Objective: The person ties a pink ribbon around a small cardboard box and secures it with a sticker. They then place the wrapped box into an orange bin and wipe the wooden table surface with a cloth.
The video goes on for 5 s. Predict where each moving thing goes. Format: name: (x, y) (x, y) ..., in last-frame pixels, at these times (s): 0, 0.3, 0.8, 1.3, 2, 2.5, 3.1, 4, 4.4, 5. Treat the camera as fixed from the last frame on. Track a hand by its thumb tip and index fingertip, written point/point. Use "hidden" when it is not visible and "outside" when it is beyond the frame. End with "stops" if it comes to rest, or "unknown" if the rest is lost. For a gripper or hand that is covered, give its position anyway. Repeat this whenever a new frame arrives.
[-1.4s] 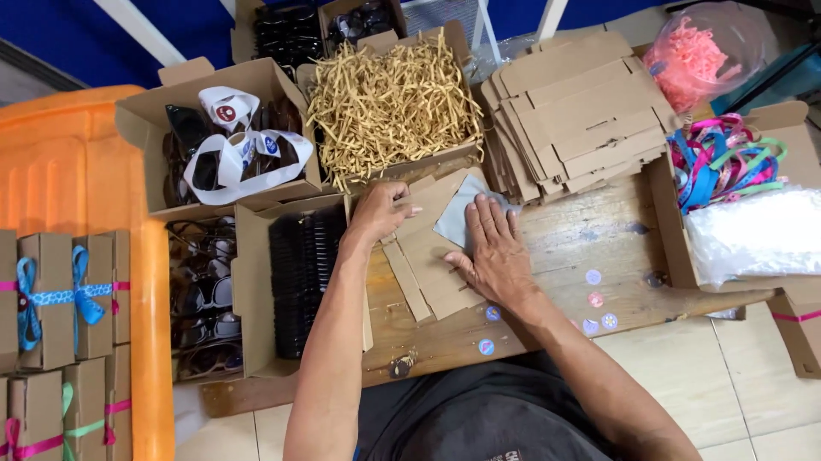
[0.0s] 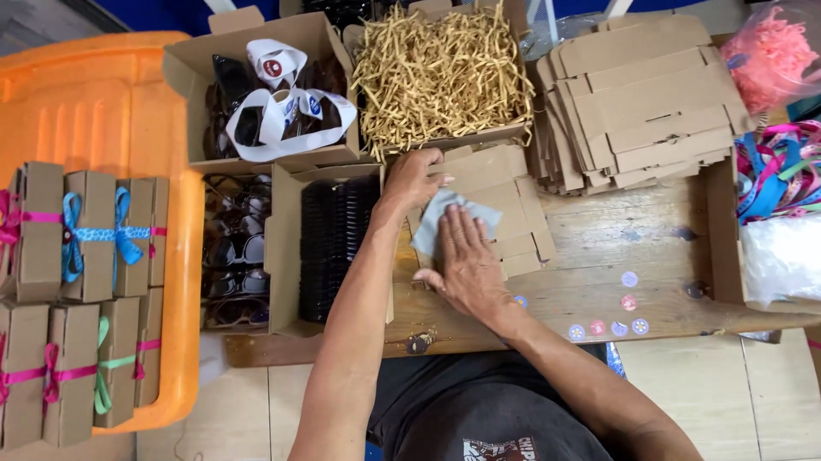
light gray cloth: (454, 225) (429, 234) (449, 270) (490, 235) (533, 247) (492, 218) (452, 272) (528, 229) (490, 241) (457, 274)
left hand: (448, 183)/(444, 171) (448, 181)/(444, 171) (448, 180)/(445, 167) (447, 183)/(443, 174) (447, 183)/(444, 176) (447, 179)/(444, 165) (448, 180)/(444, 173) (447, 202)/(441, 161) stops
right hand: (409, 275)/(443, 220) (389, 291)/(411, 224) (419, 331)/(440, 262) (436, 292)/(481, 232) (484, 291)/(526, 239) (436, 264)/(481, 213) (420, 346)/(437, 269) (479, 271)/(518, 221) (445, 296)/(478, 237) (427, 340)/(442, 267)

